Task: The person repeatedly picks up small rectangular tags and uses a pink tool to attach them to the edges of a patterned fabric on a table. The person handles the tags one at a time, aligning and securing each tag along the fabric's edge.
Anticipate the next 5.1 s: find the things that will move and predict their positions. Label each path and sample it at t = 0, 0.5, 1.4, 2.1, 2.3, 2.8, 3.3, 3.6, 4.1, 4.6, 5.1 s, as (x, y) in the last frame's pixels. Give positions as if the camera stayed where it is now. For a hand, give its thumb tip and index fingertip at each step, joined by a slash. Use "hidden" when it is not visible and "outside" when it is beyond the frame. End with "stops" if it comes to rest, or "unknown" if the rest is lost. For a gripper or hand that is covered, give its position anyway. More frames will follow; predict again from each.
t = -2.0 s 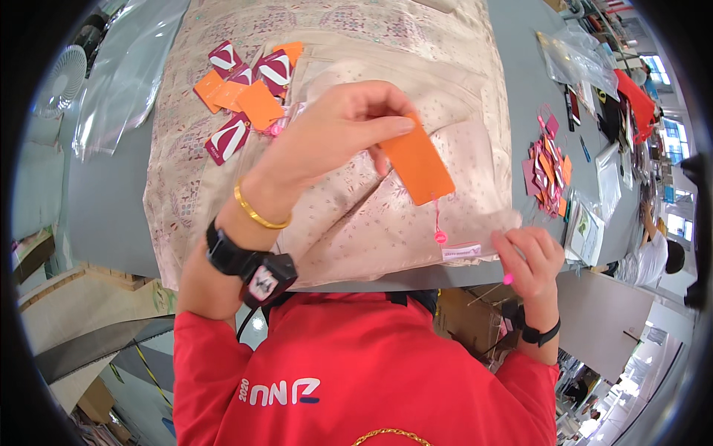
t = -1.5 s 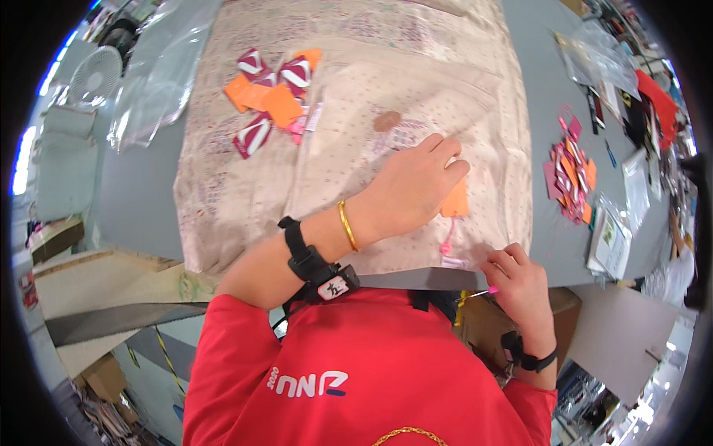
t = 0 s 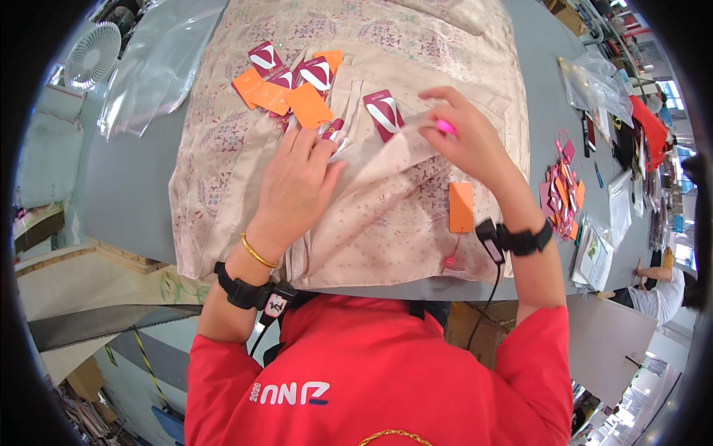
pink-handled hook tool: (443, 126) (443, 124) (498, 236) (407, 113) (374, 106) (501, 197) (479, 307) (477, 215) (378, 74) (449, 104) (533, 304)
orange and maroon hang tag: (383, 115) (388, 111) (459, 205) (459, 205) (459, 205) (459, 205) hidden hidden hidden hidden hidden
beige patterned scarf: (390, 162) (399, 158) (406, 240) (406, 240) (406, 240) (406, 240) hidden hidden hidden hidden hidden
beige patterned scarf: hidden hidden (397, 122) (377, 172) (374, 174) (391, 191) (389, 229) (385, 240) (385, 240) (385, 240) hidden
beige patterned scarf: hidden hidden hidden hidden hidden hidden (375, 146) (375, 146) (380, 156) (363, 160) (409, 237)
left hand: (338, 165)/(333, 149) (370, 97)/(365, 97) (407, 195)/(410, 180) (338, 207)/(339, 193) (332, 200)/(331, 188) (320, 188)/(336, 178) (319, 170)/(323, 160) (323, 148)/(317, 141) (350, 184)/(346, 177) (316, 170)/(323, 164) (327, 202)/(334, 192)
right hand: (427, 132)/(426, 122) (422, 138)/(430, 130) (485, 228)/(482, 219) (394, 114)/(392, 113) (373, 110)/(369, 107) (481, 177)/(470, 165) (482, 294)/(481, 288) (461, 208)/(462, 198) (361, 95)/(357, 73) (408, 111)/(393, 104) (510, 288)/(507, 290)

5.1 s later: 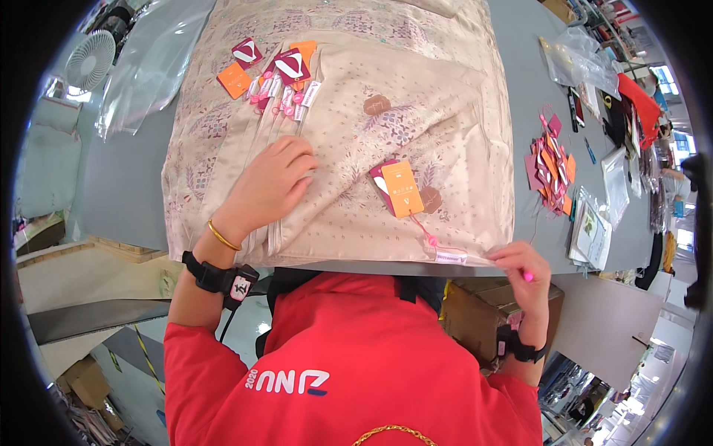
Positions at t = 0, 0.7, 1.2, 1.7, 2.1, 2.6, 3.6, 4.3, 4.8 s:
pink-handled hook tool: (526, 277) (356, 64) (414, 65) (515, 269) (493, 235) (345, 56) (508, 269) (343, 49) (351, 41)
beige patterned scarf: (390, 212) (359, 214) (359, 214) hidden hidden hidden hidden hidden hidden
beige patterned scarf: (362, 117) (361, 133) (349, 126) (390, 215) (375, 224) (375, 224) hidden hidden hidden
beige patterned scarf: hidden hidden hidden (366, 123) (366, 123) (349, 137) (393, 220) (373, 221) (373, 221)
left hand: (306, 180)/(312, 169) (324, 177)/(332, 162) (327, 180)/(323, 144) (327, 185)/(325, 164) (353, 188)/(358, 169) (332, 198)/(333, 167) (361, 253)/(360, 230) (338, 236)/(340, 212) (331, 227)/(336, 203)
right hand: (500, 261)/(496, 262) (350, 71)/(336, 63) (387, 74)/(385, 68) (494, 249)/(499, 248) (470, 227)/(475, 216) (334, 73)/(334, 61) (495, 262)/(491, 254) (340, 66)/(329, 59) (339, 51)/(337, 45)

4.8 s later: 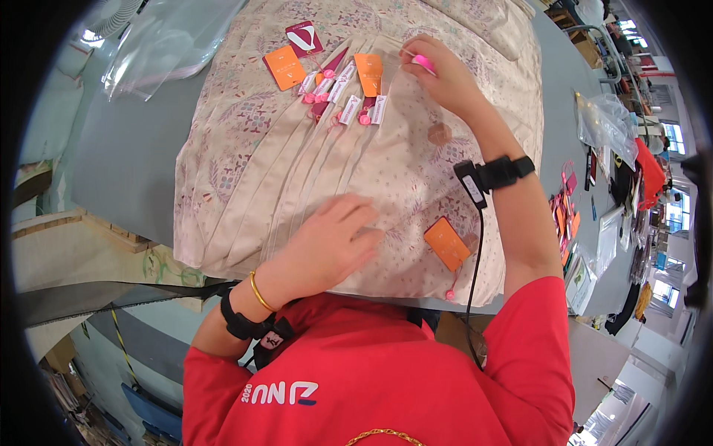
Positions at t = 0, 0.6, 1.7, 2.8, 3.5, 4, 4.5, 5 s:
pink-handled hook tool: (421, 61) (434, 79) (489, 103) (386, 64) (549, 237) (500, 290) (381, 58) (430, 74)
beige patterned scarf: (407, 162) (399, 153) (403, 147) (408, 255) (408, 255) hidden hidden hidden
beige patterned scarf: hidden hidden hidden (387, 163) (440, 217) (390, 256) stops
beige patterned scarf: hidden hidden hidden hidden (394, 161) (394, 161) (376, 152) (376, 158)
left hand: (366, 255)/(377, 233) (370, 177)/(365, 159) (379, 205)/(374, 161) (340, 187)/(341, 162) (367, 263)/(388, 254) (341, 222)/(348, 200) (336, 216)/(349, 196) (332, 182)/(338, 156)
right hand: (406, 67)/(405, 60) (419, 83)/(415, 75) (467, 107)/(464, 100) (380, 78)/(373, 67) (533, 220)/(530, 214) (484, 278)/(488, 268) (378, 69)/(369, 59) (419, 74)/(406, 64)

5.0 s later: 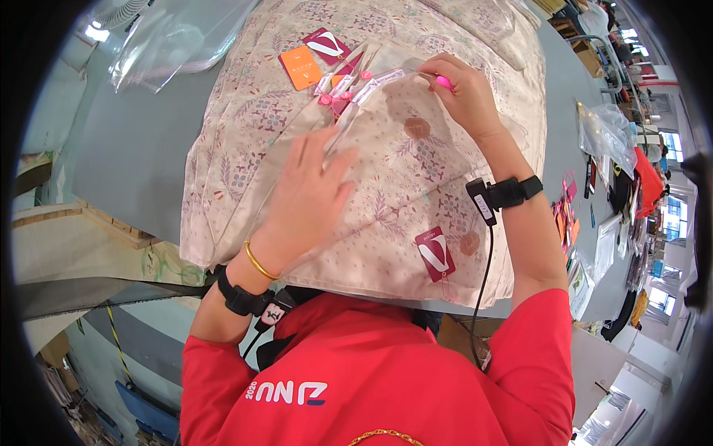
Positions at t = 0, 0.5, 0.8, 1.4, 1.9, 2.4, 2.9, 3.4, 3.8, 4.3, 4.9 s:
pink-handled hook tool: (441, 81) (410, 107) (414, 112) (472, 152) (486, 312) (402, 85) (424, 74) (397, 66) (394, 80) (392, 78) (404, 77)
beige patterned scarf: (390, 162) (397, 175) (406, 176) (415, 196) (421, 245) (404, 257) stops
beige patterned scarf: hidden hidden hidden (396, 135) (396, 135) (388, 161) (393, 150) (389, 148) (390, 149) stops
left hand: (345, 183)/(353, 158) (346, 188)/(358, 174) (370, 216)/(383, 202) (379, 245)/(401, 234) (366, 313)/(374, 291) (339, 189)/(345, 165) (350, 205)/(358, 187) (345, 202)/(351, 179) stops
right hand: (431, 81)/(419, 70) (401, 111)/(381, 90) (407, 115)/(398, 108) (466, 153)/(453, 138) (488, 308)/(492, 303) (401, 89)/(387, 71) (412, 79)/(406, 74) (394, 73)/(389, 69) (389, 77)/(382, 71) (384, 78)/(372, 72) (394, 75)/(388, 71)

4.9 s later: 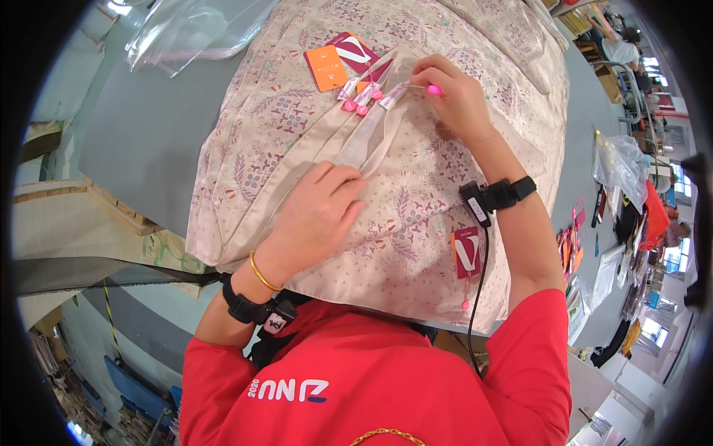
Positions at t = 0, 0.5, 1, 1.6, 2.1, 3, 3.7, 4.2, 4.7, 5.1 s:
pink-handled hook tool: (431, 89) (480, 131) (502, 340) (423, 91) (411, 101) (416, 116) (520, 305) (489, 315) (462, 78) (401, 94)
beige patterned scarf: (407, 167) (410, 160) (424, 262) (405, 277) (405, 277) (405, 277) (405, 277) hidden hidden hidden
beige patterned scarf: hidden hidden (416, 165) (410, 172) (403, 171) (409, 185) (424, 243) (388, 271) stops
beige patterned scarf: hidden hidden hidden hidden hidden hidden hidden (399, 152) (399, 152) (399, 170)
left hand: (357, 207)/(364, 187) (349, 191)/(356, 159) (370, 316)/(377, 307) (362, 212)/(371, 189) (362, 214)/(373, 192) (366, 218)/(382, 197) (365, 235)/(373, 182) (344, 172)/(352, 158) (335, 151)/(345, 127) (361, 195)/(377, 180)
right hand: (421, 87)/(416, 82) (464, 121)/(461, 110) (500, 323)/(500, 321) (423, 94)/(406, 78) (401, 103)/(392, 95) (402, 114)/(389, 107) (511, 286)/(510, 280) (480, 304)/(481, 296) (440, 80)/(433, 63) (399, 95)/(381, 84)

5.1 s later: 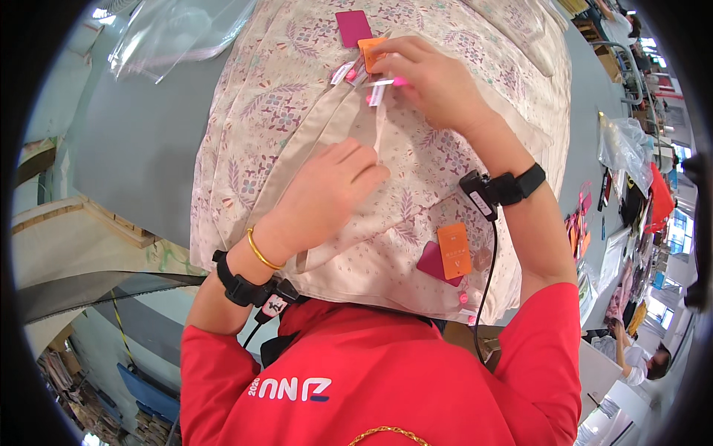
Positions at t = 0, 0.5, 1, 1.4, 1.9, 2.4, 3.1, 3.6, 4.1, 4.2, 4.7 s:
pink-handled hook tool: (399, 81) (468, 102) (514, 329) (490, 226) (420, 77) (475, 95) (510, 320) (429, 102) (453, 108) (466, 110) (536, 210)
beige patterned scarf: (401, 162) (413, 170) (439, 255) (435, 276) (435, 276) (435, 276) hidden hidden hidden hidden hidden
beige patterned scarf: hidden hidden (432, 159) (432, 159) (427, 157) (426, 157) (407, 244) (408, 269) stops
beige patterned scarf: hidden hidden hidden hidden hidden hidden (389, 126) (414, 157) (432, 172) (434, 173) (440, 180)
left hand: (363, 191)/(379, 175) (364, 212)/(383, 199) (382, 290)/(408, 275) (359, 128)/(362, 112) (365, 184)/(377, 163) (371, 202)/(387, 175) (337, 103)/(324, 86) (387, 163)/(397, 156) (391, 182)/(424, 160) (391, 186)/(424, 164) (417, 235)/(430, 230)
right hand: (397, 82)/(377, 72) (454, 104)/(450, 90) (509, 317)/(509, 314) (481, 223)/(484, 215) (418, 81)/(396, 51) (460, 102)/(460, 86) (508, 312)/(507, 305) (434, 103)/(417, 91) (454, 108)/(436, 101) (466, 112)/(450, 100) (528, 201)/(522, 187)

